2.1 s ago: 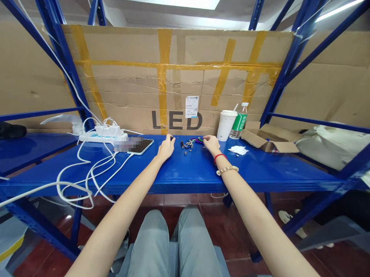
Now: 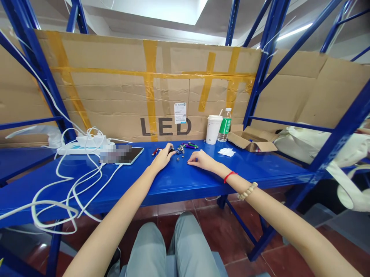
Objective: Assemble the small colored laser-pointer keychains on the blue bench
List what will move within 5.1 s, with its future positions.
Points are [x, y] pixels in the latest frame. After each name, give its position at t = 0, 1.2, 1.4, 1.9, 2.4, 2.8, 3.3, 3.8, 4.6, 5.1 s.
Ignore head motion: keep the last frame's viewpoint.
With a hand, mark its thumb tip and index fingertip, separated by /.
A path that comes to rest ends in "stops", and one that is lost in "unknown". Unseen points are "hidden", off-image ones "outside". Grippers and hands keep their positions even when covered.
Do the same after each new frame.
left hand: [175, 151]/[174, 148] [175, 152]/[179, 141] [175, 152]/[179, 140] [169, 151]/[170, 141] [171, 150]/[172, 151] [173, 151]/[173, 153] [174, 151]/[175, 152] [174, 151]/[173, 153] [172, 150]/[173, 152] [178, 153]/[177, 155]
right hand: [188, 163]/[188, 164] [175, 149]/[174, 150] [174, 149]/[174, 150] [169, 147]/[169, 149] [180, 158]/[180, 156] [177, 148]/[175, 143] [178, 146]/[177, 142] [192, 153]/[193, 149] [171, 148]/[170, 150] [201, 142]/[198, 141]

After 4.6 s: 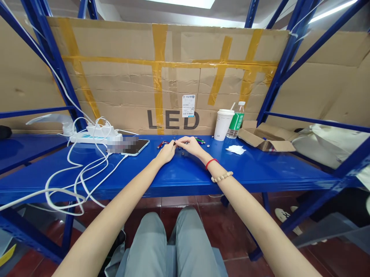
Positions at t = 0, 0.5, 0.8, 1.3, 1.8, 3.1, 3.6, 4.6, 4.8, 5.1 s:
dark laser pointer barrel: [175, 143] [182, 146] [182, 146] [179, 145] [176, 142] [173, 140] stops
left hand: [177, 144]/[178, 146] [183, 148]/[182, 150] [184, 148]/[182, 150] [181, 145]/[180, 147] [177, 144]/[179, 143] [175, 143]/[176, 143] [173, 142]/[175, 142] [174, 141]/[176, 141] stops
right hand: [176, 142]/[175, 144] [208, 138]/[205, 137] [210, 136]/[207, 138] [188, 135]/[187, 133] [174, 136]/[174, 134] stops

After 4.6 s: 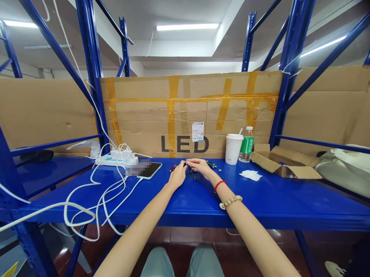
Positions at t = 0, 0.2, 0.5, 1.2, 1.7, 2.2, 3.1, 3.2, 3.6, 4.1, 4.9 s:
left hand: [186, 166]/[188, 165] [186, 165]/[187, 162] [186, 165]/[188, 163] [188, 169]/[190, 168] [190, 171]/[191, 171] [190, 170]/[191, 171] [190, 169]/[192, 168] [190, 170]/[192, 169] [188, 167]/[189, 167] [188, 167]/[190, 169] [190, 169]/[192, 170]
right hand: [187, 163]/[186, 161] [187, 161]/[186, 160] [187, 162]/[186, 161] [189, 168]/[189, 167] [191, 170]/[192, 170] [190, 168]/[193, 171] [189, 167]/[193, 172] [189, 168]/[193, 172] [189, 166]/[189, 168] [190, 167]/[189, 167] [189, 166]/[192, 169]

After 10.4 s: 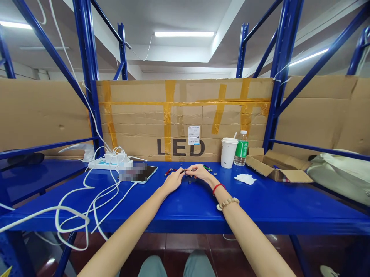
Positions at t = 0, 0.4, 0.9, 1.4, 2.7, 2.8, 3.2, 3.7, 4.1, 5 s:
left hand: [184, 173]/[186, 173] [185, 174]/[186, 174] [183, 172]/[185, 172] [183, 172]/[184, 172] [184, 171]/[186, 174] [184, 172]/[186, 175] [184, 174]/[184, 174] [183, 172]/[185, 170] [182, 168]/[185, 166] [183, 173]/[187, 174]

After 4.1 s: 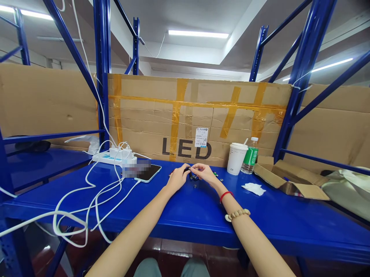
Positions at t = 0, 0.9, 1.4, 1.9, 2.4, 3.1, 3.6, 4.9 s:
dark laser pointer barrel: [187, 169] [190, 174] [189, 173] [187, 174] [185, 172] [180, 165] [182, 166] [187, 172]
left hand: [189, 170]/[191, 168] [190, 176]/[193, 178] [189, 174]/[192, 175] [188, 176]/[191, 174] [185, 174]/[187, 172] [180, 167]/[181, 166] [182, 167]/[184, 166] [188, 174]/[190, 173]
right hand: [190, 169]/[191, 170] [191, 176]/[193, 177] [190, 175]/[194, 176] [189, 174]/[193, 177] [189, 172]/[190, 176] [185, 168]/[185, 167] [189, 169]/[192, 173] [191, 174]/[188, 171]

